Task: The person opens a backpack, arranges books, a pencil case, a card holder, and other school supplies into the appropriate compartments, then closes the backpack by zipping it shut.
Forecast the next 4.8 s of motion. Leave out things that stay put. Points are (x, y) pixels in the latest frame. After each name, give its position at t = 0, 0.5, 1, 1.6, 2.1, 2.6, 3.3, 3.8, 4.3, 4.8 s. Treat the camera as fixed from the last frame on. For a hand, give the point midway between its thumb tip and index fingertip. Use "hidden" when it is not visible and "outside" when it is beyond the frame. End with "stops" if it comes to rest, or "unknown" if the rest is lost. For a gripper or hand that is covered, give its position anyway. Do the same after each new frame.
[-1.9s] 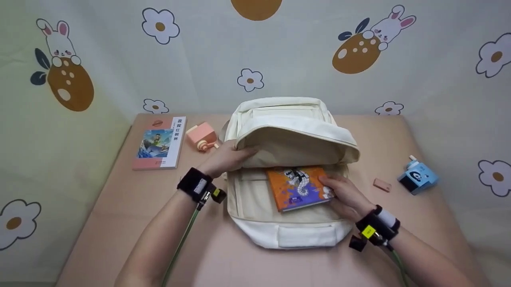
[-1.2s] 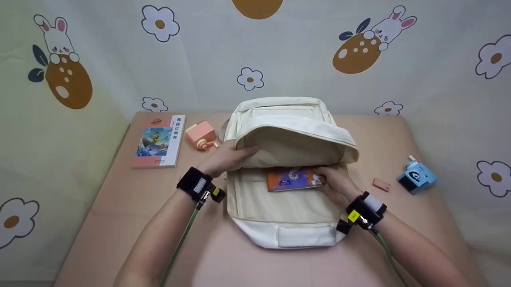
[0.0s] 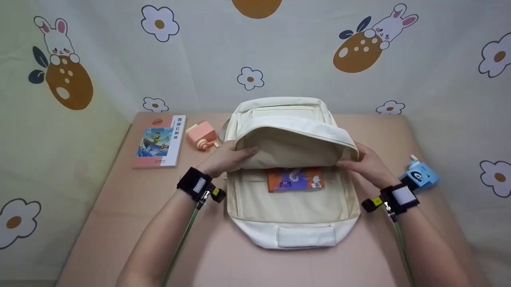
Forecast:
pink and white illustrated book: (159, 142) (159, 142) (159, 142) (159, 142) (159, 142) (160, 142) (158, 142) (159, 141) (158, 139) (167, 119)
left hand: (253, 146) (253, 146) (245, 147) (179, 138) (148, 157) (153, 163) (144, 162) (144, 159) (134, 150) (142, 135)
right hand: (334, 155) (329, 152) (327, 148) stops

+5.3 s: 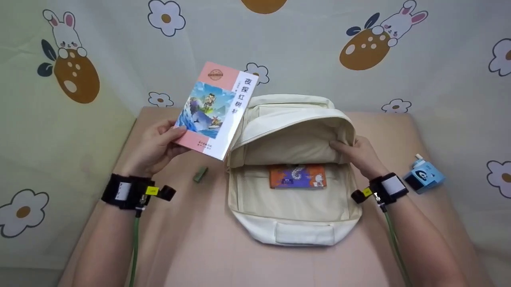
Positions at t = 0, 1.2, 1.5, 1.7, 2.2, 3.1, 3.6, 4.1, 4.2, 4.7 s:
pink and white illustrated book: (216, 110) (287, 201) (284, 187) (286, 185) (286, 187) (295, 173) (298, 173) (302, 177) stops
left hand: (184, 126) (256, 195) (256, 188) (259, 184) (257, 191) (272, 178) (271, 181) (282, 183) (281, 175) (238, 146)

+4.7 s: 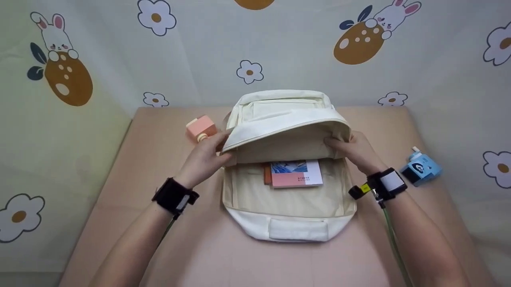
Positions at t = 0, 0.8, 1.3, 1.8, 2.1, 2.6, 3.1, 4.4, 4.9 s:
left hand: (233, 144) (233, 163) (236, 173) (237, 185) (237, 191) (238, 193) (240, 194) (217, 170) (218, 168)
right hand: (324, 144) (331, 154) (339, 172) (338, 188) (336, 192) (335, 195) (335, 200) (263, 170) (229, 171)

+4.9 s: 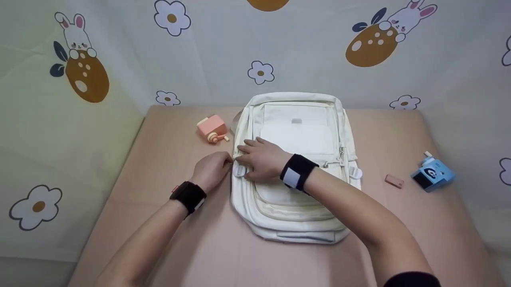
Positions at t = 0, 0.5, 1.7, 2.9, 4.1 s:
left hand: (227, 167) (226, 168) (226, 187) (224, 190) (224, 203)
right hand: (238, 170) (240, 171) (239, 171) (251, 208) (275, 224)

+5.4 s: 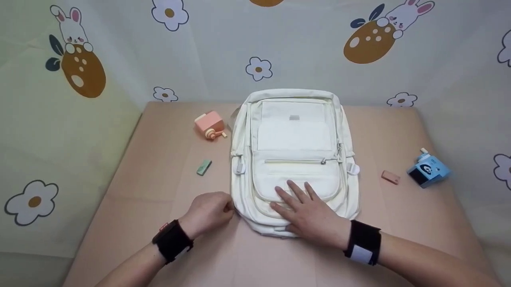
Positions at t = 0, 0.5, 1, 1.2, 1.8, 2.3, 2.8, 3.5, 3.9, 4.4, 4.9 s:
left hand: (227, 215) (231, 217) (234, 214) (233, 211) (232, 205) (235, 214) (249, 217) (248, 219) (256, 221) (272, 220) (271, 221)

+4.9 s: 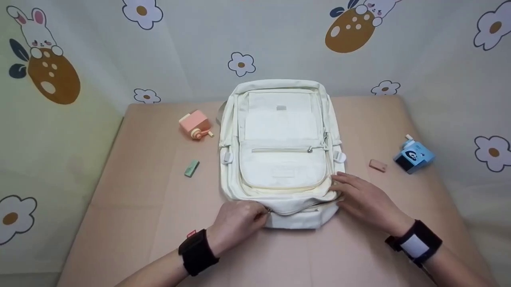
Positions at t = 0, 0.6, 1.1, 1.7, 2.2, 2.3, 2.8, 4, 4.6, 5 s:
left hand: (263, 218) (269, 222) (289, 221) (282, 220) (249, 201) (246, 201) (243, 196) (246, 194) (245, 194) (250, 199)
right hand: (331, 198) (330, 197) (329, 197) (323, 203) (326, 199) (326, 198) (325, 199) (294, 213) (321, 211) (319, 211)

